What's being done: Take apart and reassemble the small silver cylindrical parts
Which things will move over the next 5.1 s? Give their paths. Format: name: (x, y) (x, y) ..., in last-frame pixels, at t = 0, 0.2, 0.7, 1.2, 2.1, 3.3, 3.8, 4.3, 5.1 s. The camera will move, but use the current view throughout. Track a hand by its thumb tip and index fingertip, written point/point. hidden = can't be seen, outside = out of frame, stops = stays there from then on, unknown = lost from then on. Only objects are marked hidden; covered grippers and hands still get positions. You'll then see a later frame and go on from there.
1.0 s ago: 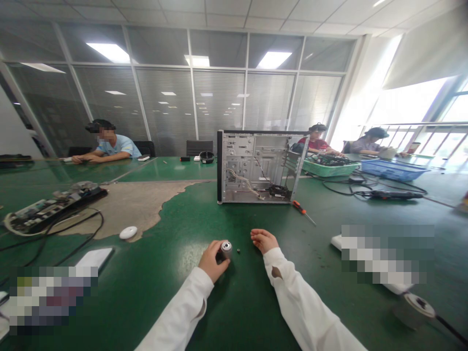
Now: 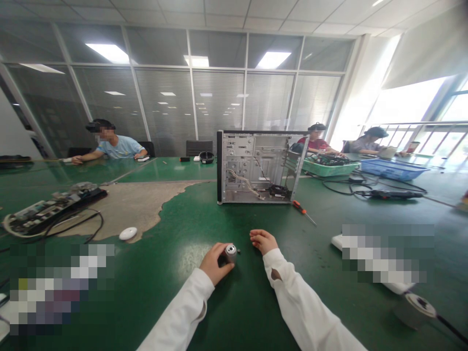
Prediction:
silver metal cylinder: (231, 253) (232, 255) (233, 254) (241, 258) (441, 340) (417, 316) stops
small dark metal insert: (239, 252) (239, 252) (239, 252) (239, 252) (239, 252) (239, 252) (312, 272) (423, 302) (413, 296)
left hand: (231, 266)/(235, 246) (233, 267)/(235, 247) (234, 267)/(235, 251) (234, 267)/(236, 260) stops
right hand: (253, 238)/(252, 233) (251, 239)/(250, 233) (243, 262)/(230, 242) (239, 268)/(236, 248) (419, 334)/(438, 318) (251, 266)/(241, 249) (278, 278)/(269, 276) (435, 310)/(433, 301) (427, 311)/(432, 300)

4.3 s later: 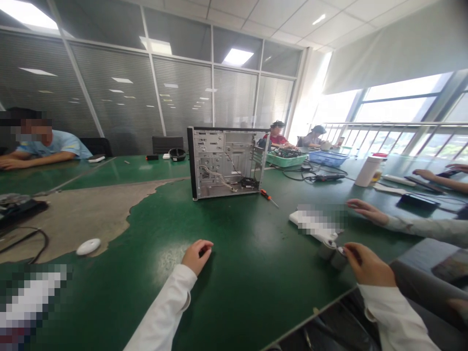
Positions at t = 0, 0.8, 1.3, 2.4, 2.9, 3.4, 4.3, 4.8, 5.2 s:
silver metal cylinder: (327, 250) (327, 250) (331, 242) (198, 242) (203, 242) (206, 240) (207, 237) (207, 240) (213, 238)
left hand: (210, 250)/(214, 247) (211, 249)/(214, 246) (211, 249)/(214, 246) (202, 250)/(199, 237) (206, 254)/(203, 238) (206, 252)/(202, 235) (204, 250)/(202, 232) (196, 251)/(200, 235) (196, 251)/(200, 235)
right hand: (346, 251)/(346, 246) (342, 253)/(345, 246) (325, 248)/(323, 238) (209, 248)/(208, 227) (217, 243)/(210, 230) (210, 250)/(202, 233) (207, 245)/(207, 235) (212, 230)/(215, 235) unknown

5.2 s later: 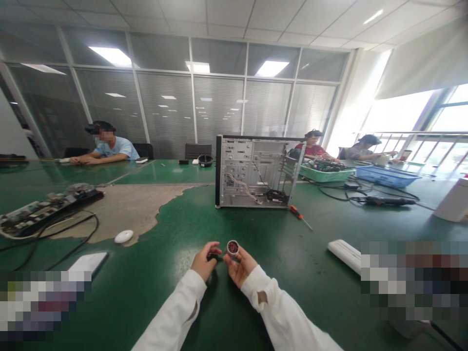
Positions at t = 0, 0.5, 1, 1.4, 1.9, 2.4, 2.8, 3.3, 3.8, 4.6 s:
left hand: (214, 261)/(220, 245) (215, 260)/(219, 245) (214, 260)/(219, 244) (214, 262)/(221, 245) (215, 262)/(221, 246) (219, 264)/(224, 247) (224, 265)/(225, 250) (224, 265)/(224, 251) (223, 265)/(224, 252) (214, 263)/(222, 254)

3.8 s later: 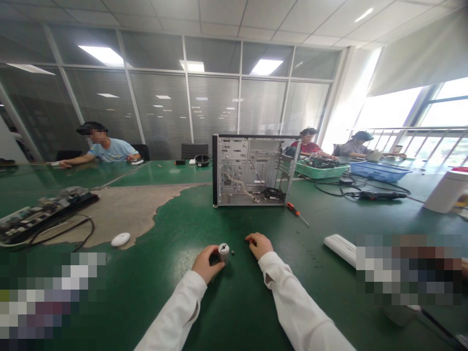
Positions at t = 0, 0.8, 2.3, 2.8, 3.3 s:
silver metal cylinder: (224, 253) (225, 254) (404, 306) (358, 274) (356, 279)
left hand: (222, 265)/(223, 251) (213, 263)/(221, 253) (216, 265)/(226, 262) stops
right hand: (254, 245)/(246, 241) (226, 264)/(227, 241) (384, 301)/(397, 293) (347, 268)/(361, 257) (248, 271)/(236, 256)

